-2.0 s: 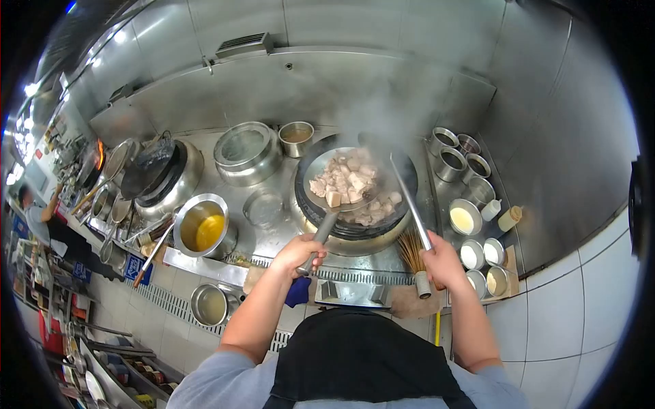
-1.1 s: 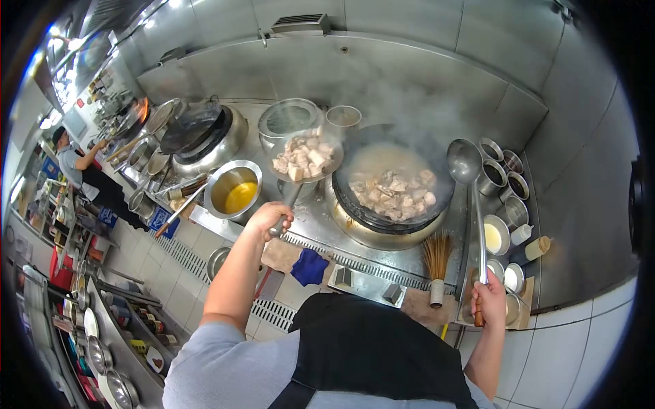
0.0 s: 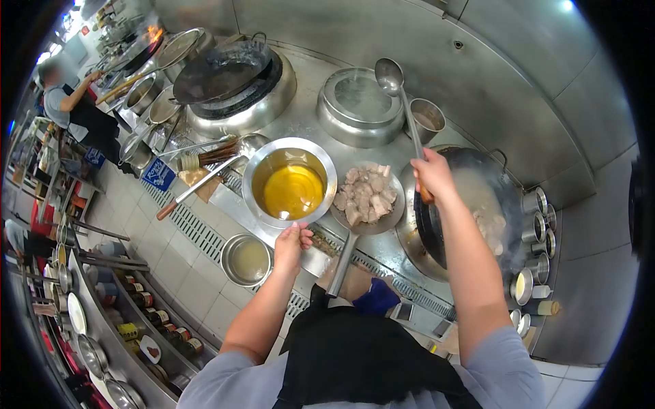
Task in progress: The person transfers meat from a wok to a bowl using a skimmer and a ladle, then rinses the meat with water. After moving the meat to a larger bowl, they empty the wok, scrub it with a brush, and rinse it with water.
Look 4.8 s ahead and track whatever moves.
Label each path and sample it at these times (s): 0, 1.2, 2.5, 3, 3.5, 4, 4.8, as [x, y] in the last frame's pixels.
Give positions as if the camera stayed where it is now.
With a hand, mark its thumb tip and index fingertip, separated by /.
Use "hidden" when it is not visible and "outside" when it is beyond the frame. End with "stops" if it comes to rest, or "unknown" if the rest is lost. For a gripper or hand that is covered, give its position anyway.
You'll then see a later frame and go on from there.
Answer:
steel ladle with wooden grip: [406, 112] [432, 185] [436, 186] [392, 125] [413, 154] [438, 202] [407, 117]
left hand: [294, 222]/[305, 226] [380, 210]/[383, 185] [377, 199]/[373, 183] [358, 217]/[363, 192] [372, 198]/[373, 189] [383, 181]/[377, 179] [368, 204]/[366, 184]
right hand: [413, 161]/[412, 160] [444, 252]/[439, 240] [452, 247]/[445, 240] [398, 154]/[398, 154] [440, 194]/[424, 186] [467, 274]/[455, 259] [413, 159]/[413, 161]

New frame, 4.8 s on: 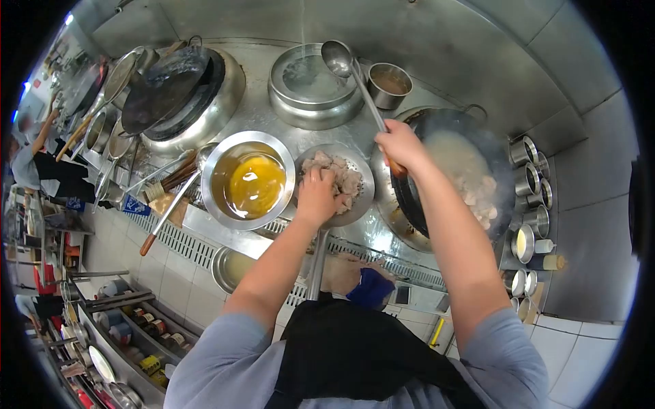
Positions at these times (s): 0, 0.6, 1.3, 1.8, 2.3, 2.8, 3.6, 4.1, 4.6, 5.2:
steel ladle with wooden grip: [361, 92] [368, 125] [415, 187] [397, 150] [336, 95] [354, 127] [407, 189] [391, 173] [341, 92] [363, 138]
batch of pale meat chunks: [334, 178] [341, 177] [343, 181] [339, 179] [341, 176] [339, 176] [342, 182] [343, 186] stops
left hand: [339, 195]/[333, 173] [338, 164]/[333, 158] [349, 143]/[345, 151] [354, 162]/[339, 149] [335, 183]/[330, 159] [343, 192]/[345, 171] [331, 154]/[328, 149] [341, 174]/[330, 161] [344, 196]/[333, 171] [330, 213]/[326, 177]
right hand: [378, 139]/[378, 140] [407, 165]/[388, 161] [456, 278]/[442, 254] [432, 235]/[422, 221] [351, 124]/[351, 127] [402, 169]/[379, 164] [439, 281]/[428, 255] [420, 259]/[410, 240] [354, 133]/[356, 134] [411, 190]/[387, 180]

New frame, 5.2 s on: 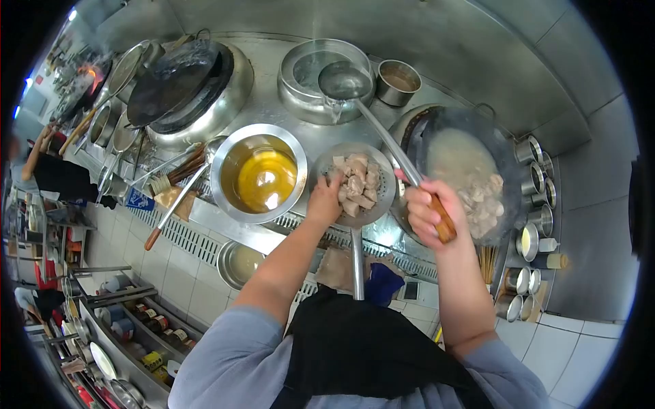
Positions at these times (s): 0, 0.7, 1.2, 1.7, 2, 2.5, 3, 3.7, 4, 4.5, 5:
steel ladle with wooden grip: [381, 131] [423, 212] [412, 210] [392, 108] [350, 95] [387, 124] [436, 200] [431, 200] [415, 200] [421, 200] [410, 204]
batch of pale meat chunks: [355, 182] [352, 180] [352, 182] [351, 180] [350, 180] [349, 179] [359, 183] [359, 179] [344, 173] [355, 181] [358, 184]
left hand: [340, 208]/[336, 172] [355, 200]/[345, 170] [357, 194]/[332, 169] [338, 194]/[330, 172] [339, 214]/[338, 188] [365, 200]/[376, 182] [359, 170]/[365, 151] [366, 164]/[364, 162] [375, 189]/[373, 181] [359, 149]/[355, 149] [340, 163]/[337, 169]
right hand: [428, 184]/[404, 173] [459, 299]/[445, 275] [443, 305]/[434, 282] [419, 170]/[412, 156] [360, 121]/[360, 124] [431, 168]/[410, 161] [469, 273]/[453, 256] [448, 287]/[446, 259] [432, 280]/[434, 253] [440, 289]/[442, 261] [428, 284]/[430, 258]

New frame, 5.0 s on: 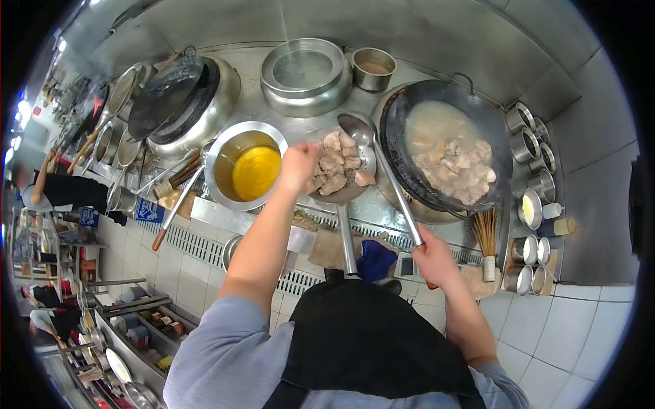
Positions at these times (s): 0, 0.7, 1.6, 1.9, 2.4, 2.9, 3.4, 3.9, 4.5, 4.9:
perforated metal skimmer: [338, 172] [339, 167] [346, 96] [359, 127] [279, 399] outside outside outside outside [206, 380]
steel ladle with wooden grip: [387, 174] [411, 133] [449, 167] [427, 232] [375, 387] outside outside outside outside [347, 330]
batch of pale meat chunks: [337, 164] [333, 162] [343, 89] [342, 117] [265, 387] outside outside outside stops
left hand: [317, 145]/[316, 152] [354, 232]/[348, 231] [344, 207]/[337, 209] [366, 269]/[360, 263] outside outside outside outside outside outside
right hand: [416, 252]/[416, 226] [443, 253]/[445, 217] [474, 235]/[460, 215] [473, 270]/[450, 263] [434, 369]/[404, 378] outside outside outside outside [414, 320]/[398, 324]

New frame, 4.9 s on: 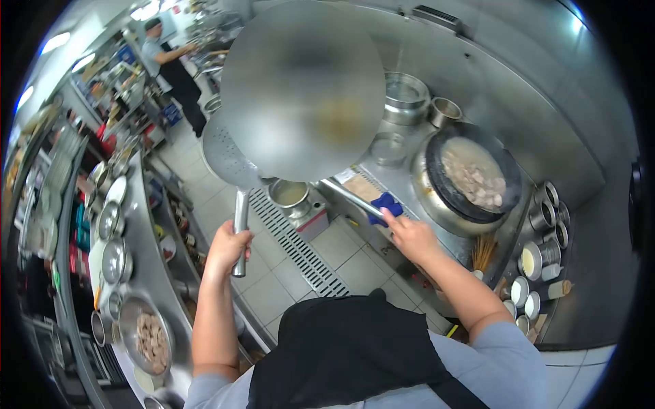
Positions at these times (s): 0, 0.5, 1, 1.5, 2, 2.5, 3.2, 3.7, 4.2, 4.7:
perforated metal skimmer: [235, 153] [409, 98] [466, 132] [459, 128] [464, 147] [459, 141] [458, 126] [460, 149] [464, 136] [464, 131]
steel ladle with wooden grip: [348, 196] [488, 172] [508, 217] [512, 180] [496, 189] [504, 197] [515, 190] [484, 178] [499, 154] [504, 162]
batch of pale meat chunks: hidden hidden hidden hidden hidden [470, 156] [476, 170] [474, 156] [470, 131] [471, 127]
left hand: [251, 232]/[246, 231] [377, 152]/[369, 146] [429, 129]/[429, 123] [427, 139]/[420, 142] [439, 165]/[436, 165] [426, 155]/[421, 154] [425, 140]/[420, 137] [447, 162]/[444, 162] [436, 153]/[439, 156] [435, 151]/[439, 155]
right hand: [397, 234]/[385, 210] [493, 254]/[501, 232] [530, 290]/[532, 262] [502, 238]/[511, 226] [477, 224]/[478, 221] [495, 250]/[495, 239] [500, 236]/[509, 226] [473, 204]/[473, 202] [493, 215]/[500, 203] [495, 223]/[504, 213]

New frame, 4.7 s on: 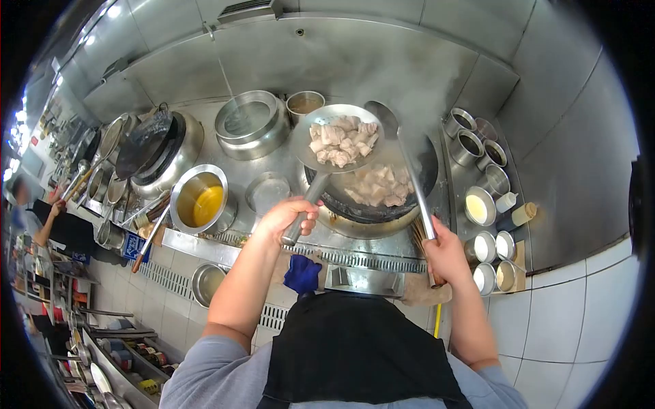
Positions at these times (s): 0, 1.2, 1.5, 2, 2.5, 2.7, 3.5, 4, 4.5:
perforated metal skimmer: [337, 142] [268, 200] [268, 199] [274, 198] stops
steel ladle with wooden grip: [405, 155] [392, 117] [290, 126] [240, 124] [217, 127] [226, 118] [238, 135] [278, 159] [247, 122]
batch of pale meat chunks: [342, 140] [270, 198] [262, 195] [249, 189] [249, 189] [249, 189] [252, 186] [275, 190] [265, 185]
left hand: [314, 206]/[321, 204] [265, 252]/[269, 251] [261, 254]/[261, 257] [244, 256]/[238, 245] [243, 241]/[240, 229] [239, 243]/[236, 230] [261, 214]/[256, 195] [269, 193]/[266, 175] [256, 191]/[250, 181]
right hand: [427, 241]/[432, 216] [427, 207]/[421, 183] [326, 173]/[323, 167] [254, 137]/[254, 138] [235, 133]/[234, 136] [242, 138]/[243, 137] [264, 150]/[256, 152] [304, 204]/[301, 196] [260, 147]/[261, 146]

